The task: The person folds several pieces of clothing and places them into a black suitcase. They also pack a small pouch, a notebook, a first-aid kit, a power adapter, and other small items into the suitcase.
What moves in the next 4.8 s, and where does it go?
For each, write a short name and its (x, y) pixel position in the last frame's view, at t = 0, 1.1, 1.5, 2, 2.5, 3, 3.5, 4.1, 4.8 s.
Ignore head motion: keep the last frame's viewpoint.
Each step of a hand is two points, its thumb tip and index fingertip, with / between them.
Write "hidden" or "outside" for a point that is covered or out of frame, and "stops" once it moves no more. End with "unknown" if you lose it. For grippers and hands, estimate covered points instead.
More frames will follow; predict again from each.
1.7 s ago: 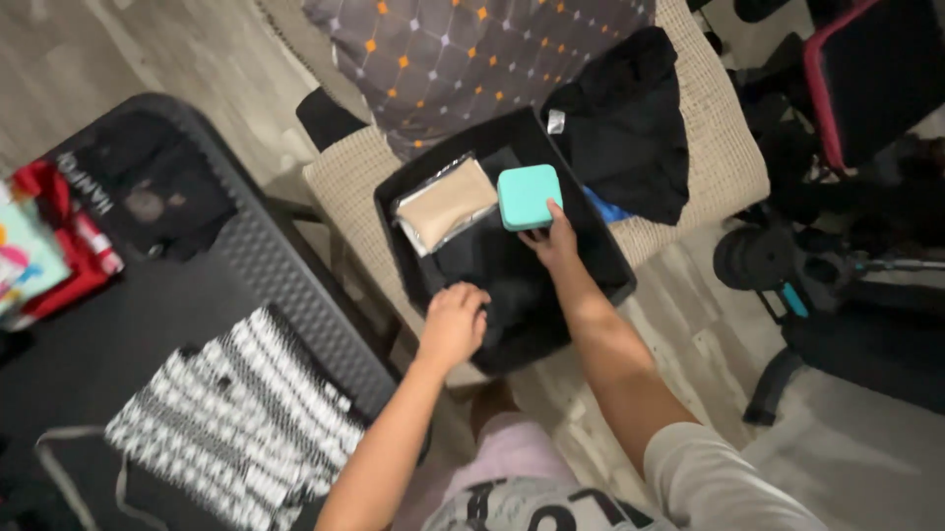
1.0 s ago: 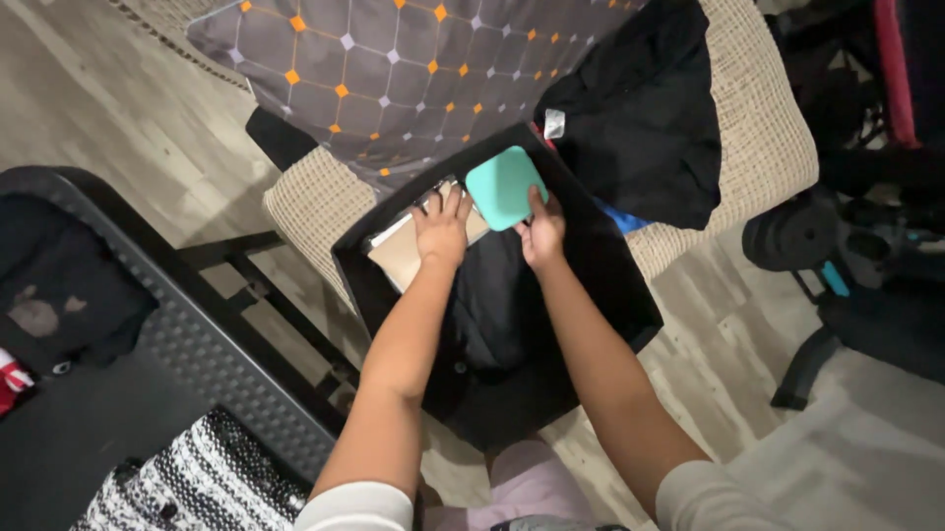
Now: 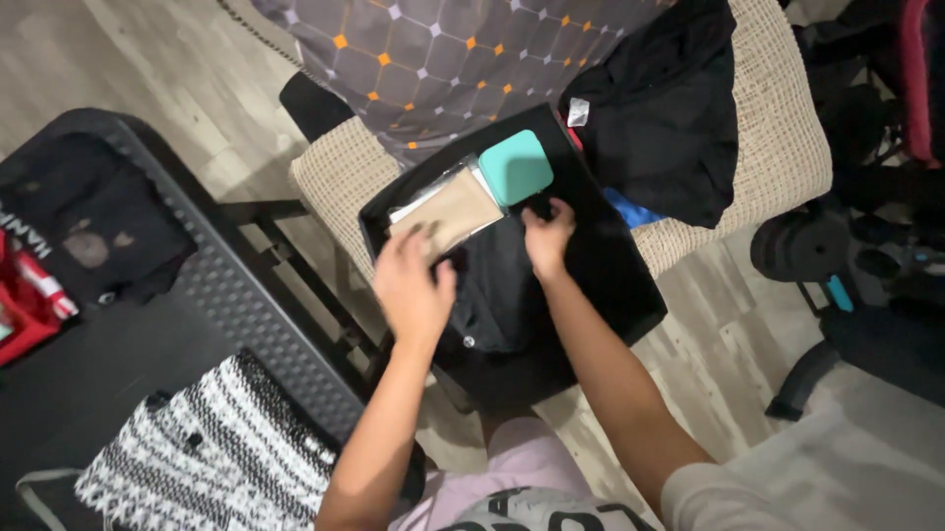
left hand: (444, 268)/(418, 235) (437, 351)/(373, 329) (279, 530)/(239, 497) outside outside outside outside outside outside
right hand: (526, 202)/(555, 190) (503, 291)/(514, 243) (265, 466)/(233, 443) outside outside outside (153, 525)/(148, 512) outside/(153, 495) (269, 525)/(277, 477)

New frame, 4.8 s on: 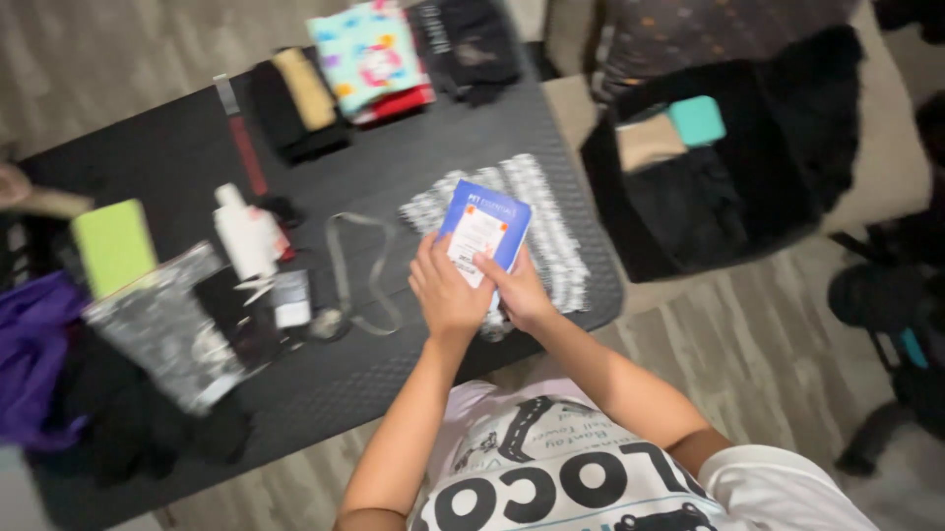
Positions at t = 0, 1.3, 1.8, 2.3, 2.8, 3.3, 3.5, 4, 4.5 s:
blue booklet: (487, 224) (683, 171) (679, 179) (672, 188) (685, 181) stops
small white and orange box: (475, 243) (680, 174) (678, 167) (672, 159) (678, 150) (686, 158) stops
left hand: (490, 267)/(446, 234) (621, 209)/(617, 178) (619, 214)/(616, 184) (617, 213)/(614, 184) (619, 211)/(615, 186) (583, 206)/(574, 185) (493, 239)/(480, 220) (320, 393)/(300, 385) (189, 356)/(139, 376)
right hand: (483, 258)/(488, 231) (673, 184)/(702, 162) (666, 200)/(675, 163) (684, 179)/(682, 173) (665, 171)/(689, 154) (621, 162)/(631, 139) (536, 185)/(532, 161) (360, 310)/(348, 294) (328, 339)/(316, 333)

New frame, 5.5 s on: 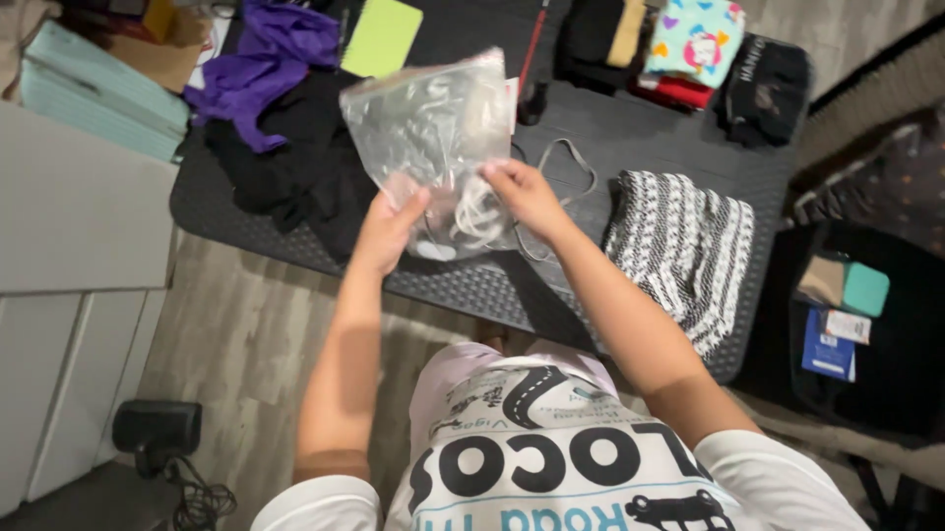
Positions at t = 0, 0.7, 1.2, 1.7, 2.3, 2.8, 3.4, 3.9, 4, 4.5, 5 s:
clear plastic bag with white cables: (439, 159) (524, 193) (541, 243) (667, 270) (820, 373) (783, 369) (797, 359) (817, 363) stops
left hand: (425, 197)/(420, 193) (535, 253)/(520, 179) (556, 255)/(552, 230) (637, 280)/(646, 252) (780, 350)/(806, 327) (745, 362)/(765, 348) (773, 365)/(789, 346) (725, 328)/(735, 305) (672, 309)/(678, 284) (439, 219)/(427, 197) (479, 190)/(426, 152)
right hand: (490, 172)/(482, 169) (555, 177)/(553, 155) (570, 251)/(564, 205) (687, 284)/(676, 265) (833, 397)/(831, 388) (794, 386)/(818, 378) (780, 384)/(797, 369) (791, 301)/(789, 280) (741, 276)/(733, 257) (529, 222)/(522, 206) (497, 208)/(503, 177)

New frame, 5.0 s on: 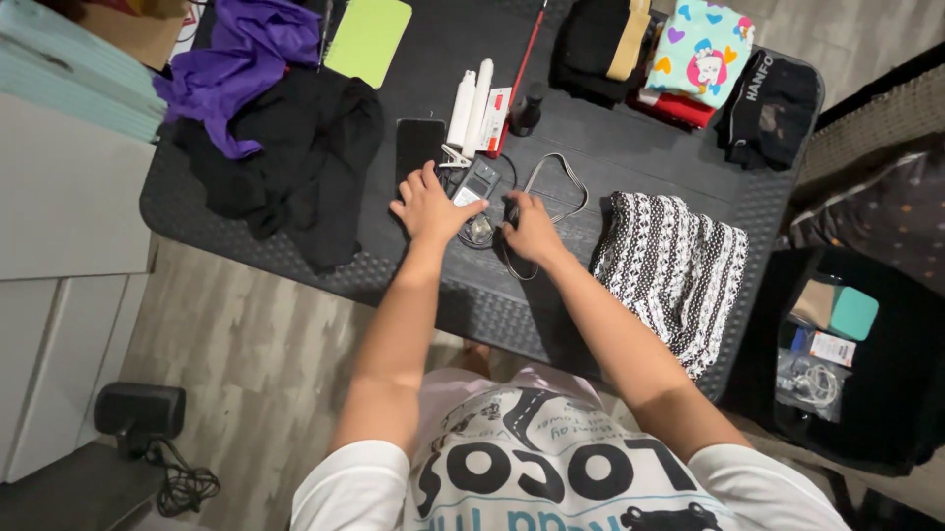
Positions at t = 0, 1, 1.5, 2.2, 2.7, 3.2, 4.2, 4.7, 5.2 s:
black power adapter with cord: (472, 186) (458, 214) (450, 197) (399, 234) (405, 235) (415, 243) (470, 233) (581, 214) (511, 215)
left hand: (485, 205)/(429, 162) (462, 226)/(454, 212) (454, 205)/(462, 190) (401, 226)/(407, 222) (394, 211)/(412, 219) (420, 228)/(422, 238) (481, 228)/(481, 211) (580, 200)/(596, 195) (505, 197)/(521, 192)
right hand: (503, 225)/(510, 191) (516, 257)/(527, 236) (470, 266)/(494, 212) (586, 208)/(589, 224) (665, 199)/(665, 230) (644, 205)/(655, 226) (630, 215)/(613, 230) (597, 252)/(597, 227) (694, 219)/(680, 223)

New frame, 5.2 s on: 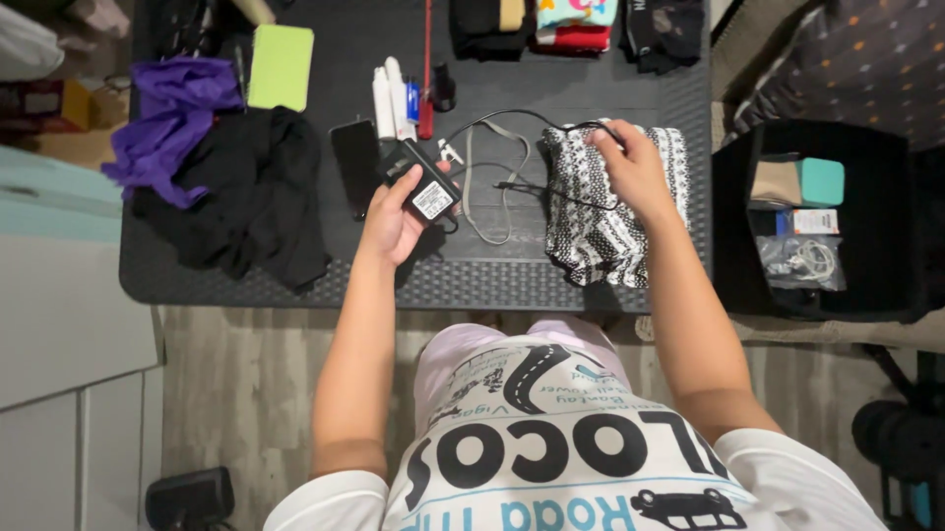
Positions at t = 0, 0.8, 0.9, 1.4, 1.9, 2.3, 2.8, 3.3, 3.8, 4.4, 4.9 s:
black power adapter with cord: (422, 184) (426, 184) (425, 184) (427, 184) (423, 180) (412, 181) (412, 182) (467, 182) (480, 226) (588, 190) (809, 220)
left hand: (413, 170)/(430, 161) (429, 170)/(434, 159) (429, 170)/(433, 159) (431, 171)/(437, 159) (429, 168)/(431, 157) (418, 168)/(420, 155) (420, 169)/(420, 152) (485, 206)/(463, 164) (493, 254)/(492, 217) (604, 192)/(609, 165) (856, 244)/(851, 191)
right hand: (597, 134)/(588, 142) (664, 130)/(646, 133) (679, 133)/(668, 136) (661, 166)/(670, 166) (616, 235)/(624, 220) (694, 150)/(685, 155) (680, 99)/(658, 114) (538, 133)/(550, 156) (523, 133)/(536, 158) (622, 200)/(628, 164) (768, 309)/(749, 299)

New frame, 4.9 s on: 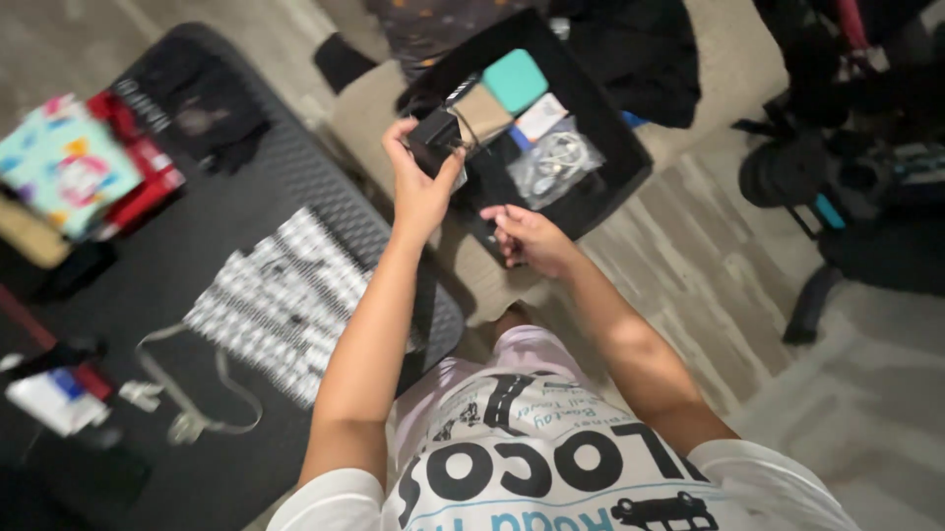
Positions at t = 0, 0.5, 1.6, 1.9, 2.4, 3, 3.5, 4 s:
black power adapter with cord: (436, 143) (548, 184) (534, 217) stops
flat red and white packet: hidden hidden hidden hidden hidden hidden (145, 468) (167, 476)
left hand: (462, 151)/(412, 114) (562, 189)/(547, 152) (499, 199)/(496, 180) (405, 286)/(393, 266) (225, 489)/(205, 484) (69, 434)/(30, 446) (174, 475)/(161, 475) (76, 418)/outside
right hand: (500, 217)/(487, 217) (563, 184)/(551, 187) (530, 184)/(522, 174) (425, 217)/(415, 213) (237, 372)/(232, 373) (152, 374)/(142, 365) (115, 382)/(67, 347) (94, 384)/(80, 363)

